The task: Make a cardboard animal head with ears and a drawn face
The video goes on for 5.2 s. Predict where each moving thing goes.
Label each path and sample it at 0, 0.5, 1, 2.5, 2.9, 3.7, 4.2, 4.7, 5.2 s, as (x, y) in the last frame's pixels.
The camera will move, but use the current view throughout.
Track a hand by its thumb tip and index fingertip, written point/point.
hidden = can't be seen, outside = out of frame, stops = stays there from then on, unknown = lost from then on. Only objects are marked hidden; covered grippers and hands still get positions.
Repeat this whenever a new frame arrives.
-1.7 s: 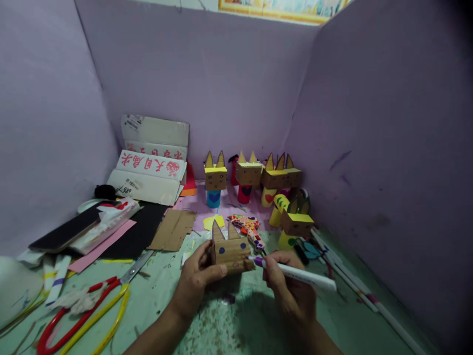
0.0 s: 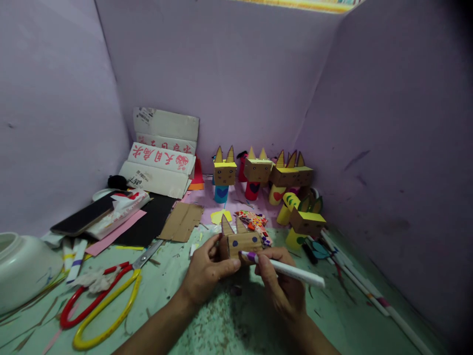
white marker with purple tip: (282, 268) (281, 268) (283, 267) (300, 264) stops
right hand: (263, 257)/(257, 263) (259, 259)/(253, 262) (263, 257)/(257, 264) (278, 252)/(273, 258) stops

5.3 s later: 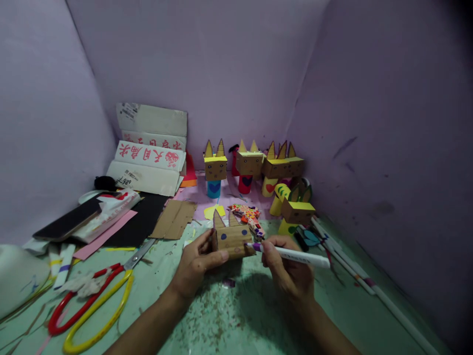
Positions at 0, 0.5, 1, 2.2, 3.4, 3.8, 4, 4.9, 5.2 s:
white marker with purple tip: (289, 253) (287, 253) (290, 253) (275, 255) (270, 258) (270, 256) (273, 257) (276, 258) (275, 260)
right hand: (267, 243)/(263, 250) (265, 244)/(261, 251) (267, 242)/(264, 251) (254, 245)/(250, 252) (250, 249)/(246, 257) (249, 248)/(245, 254) (251, 248)/(247, 256) (255, 247)/(252, 256) (254, 250)/(251, 256)

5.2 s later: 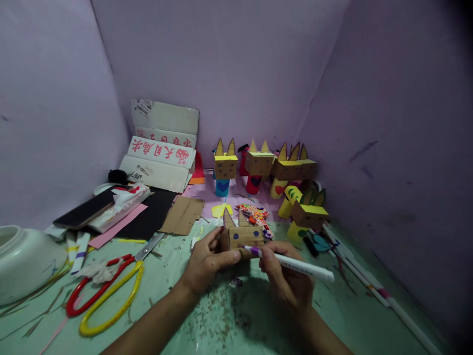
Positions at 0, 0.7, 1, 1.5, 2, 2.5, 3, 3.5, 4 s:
white marker with purple tip: (287, 262) (283, 262) (282, 261) (282, 263) (283, 266) (282, 264) (309, 243) (286, 250) (316, 252)
right hand: (266, 250)/(262, 256) (261, 250)/(258, 256) (260, 251)/(257, 256) (261, 252)/(255, 256) (260, 252)/(255, 256) (261, 253)/(256, 255) (290, 227)/(286, 220) (262, 244)/(268, 227) (290, 237)/(282, 228)

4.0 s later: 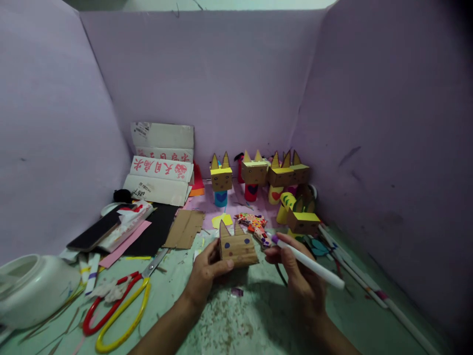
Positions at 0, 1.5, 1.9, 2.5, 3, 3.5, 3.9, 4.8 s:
white marker with purple tip: (307, 261) (296, 263) stops
right hand: (282, 248)/(276, 238) (274, 256)/(269, 257) (270, 259)/(265, 259) (266, 259)/(262, 257) (269, 257)/(265, 257) (269, 257)/(265, 261) (269, 259)/(264, 260) (271, 255)/(266, 259)

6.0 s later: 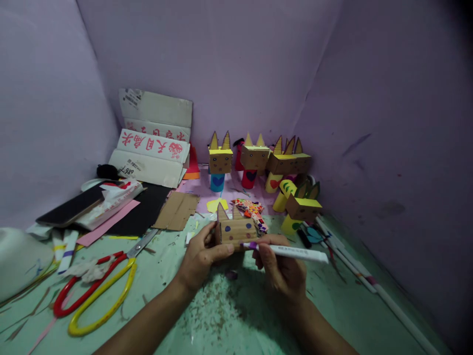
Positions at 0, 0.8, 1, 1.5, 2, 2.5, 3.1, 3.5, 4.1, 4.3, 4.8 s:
right hand: (261, 248)/(255, 246) (260, 246)/(255, 247) (260, 248)/(255, 246) (264, 244)/(259, 245) (260, 247)/(255, 245) (259, 248)/(255, 247) (260, 246)/(255, 247) (267, 242)/(261, 247) (263, 245)/(257, 247) (267, 242)/(261, 244) (268, 230)/(267, 222)

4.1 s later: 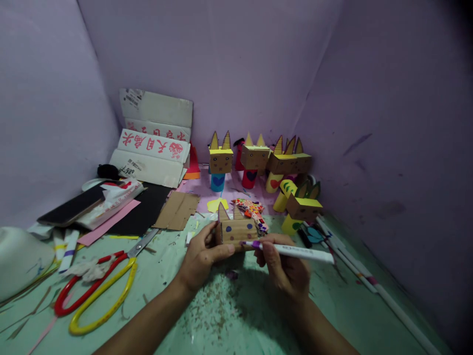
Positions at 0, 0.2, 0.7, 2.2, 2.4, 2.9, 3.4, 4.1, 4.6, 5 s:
cardboard animal head with blue eyes: (237, 233) (238, 232) (235, 230) (236, 234) (231, 233) (187, 214) (230, 237) (233, 233) (227, 224) (227, 224)
white marker with purple tip: (290, 250) (292, 250) (288, 248) (274, 247) (301, 244) (310, 241) (305, 244) (265, 243) (272, 240) (299, 237)
left hand: (235, 245)/(229, 222) (235, 244)/(230, 222) (231, 240)/(230, 223) (234, 248)/(227, 222) (230, 244)/(224, 222) (188, 220)/(188, 208) (232, 242)/(214, 215) (221, 226)/(219, 212) (188, 217)/(188, 207) (189, 243)/(188, 238)
right hand: (264, 245)/(258, 247) (268, 242)/(262, 244) (269, 230)/(267, 222) (249, 247)/(260, 228) (276, 230)/(282, 220) (283, 228)/(272, 223) (283, 227)/(278, 219) (248, 249)/(259, 221) (254, 243)/(266, 217) (280, 227)/(268, 222)

